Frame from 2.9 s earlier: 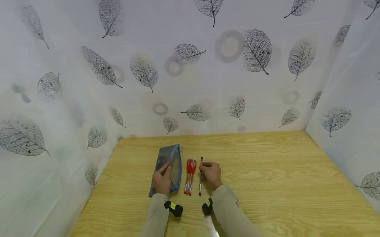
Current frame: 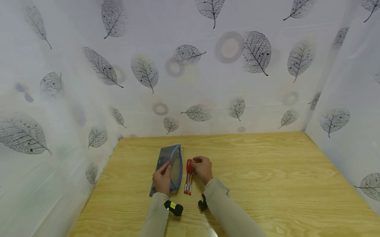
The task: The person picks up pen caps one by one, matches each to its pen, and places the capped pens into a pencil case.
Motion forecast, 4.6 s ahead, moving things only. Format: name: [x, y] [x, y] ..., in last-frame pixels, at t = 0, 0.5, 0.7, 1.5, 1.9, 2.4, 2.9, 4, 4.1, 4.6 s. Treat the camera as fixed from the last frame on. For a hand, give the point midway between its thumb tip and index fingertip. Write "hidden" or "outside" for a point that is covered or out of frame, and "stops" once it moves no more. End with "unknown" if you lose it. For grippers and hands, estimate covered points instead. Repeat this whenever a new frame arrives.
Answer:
right hand: [191, 161] [195, 166] [195, 166] [196, 167] [196, 167] [196, 168] [195, 167] [197, 165] [197, 164] [196, 162]

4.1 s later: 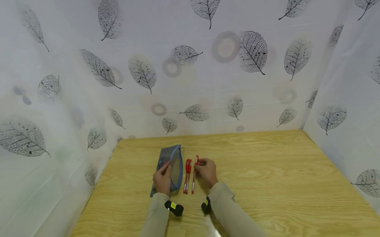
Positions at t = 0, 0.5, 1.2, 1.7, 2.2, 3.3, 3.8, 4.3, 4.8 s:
red capped pen: [195, 174] [194, 172] [191, 168] [185, 167] [180, 167] hidden hidden hidden hidden
right hand: [196, 164] [194, 162] [191, 158] [185, 157] [180, 159] [183, 161] [189, 162] [191, 165] [190, 166]

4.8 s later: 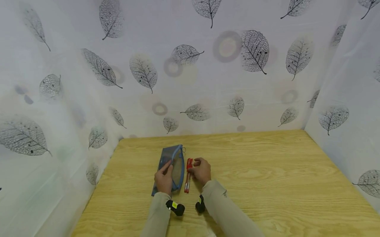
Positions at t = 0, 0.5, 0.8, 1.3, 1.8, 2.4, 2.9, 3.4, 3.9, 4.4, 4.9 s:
red capped pen: [190, 176] [193, 175] [192, 175] [194, 175] [195, 175] [194, 176] [193, 175] [192, 173] [188, 169] [182, 167] [172, 171]
right hand: [191, 165] [194, 165] [194, 164] [194, 165] [194, 166] [194, 165] [193, 165] [193, 163] [188, 159] [182, 158] [181, 159]

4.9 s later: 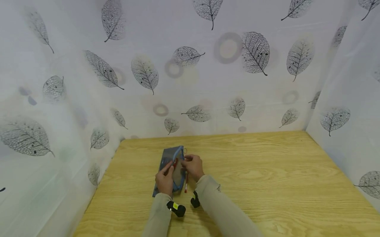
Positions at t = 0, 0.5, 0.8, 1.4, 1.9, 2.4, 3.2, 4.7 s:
right hand: [182, 160] [187, 162] [190, 164] [189, 166] [191, 165] stops

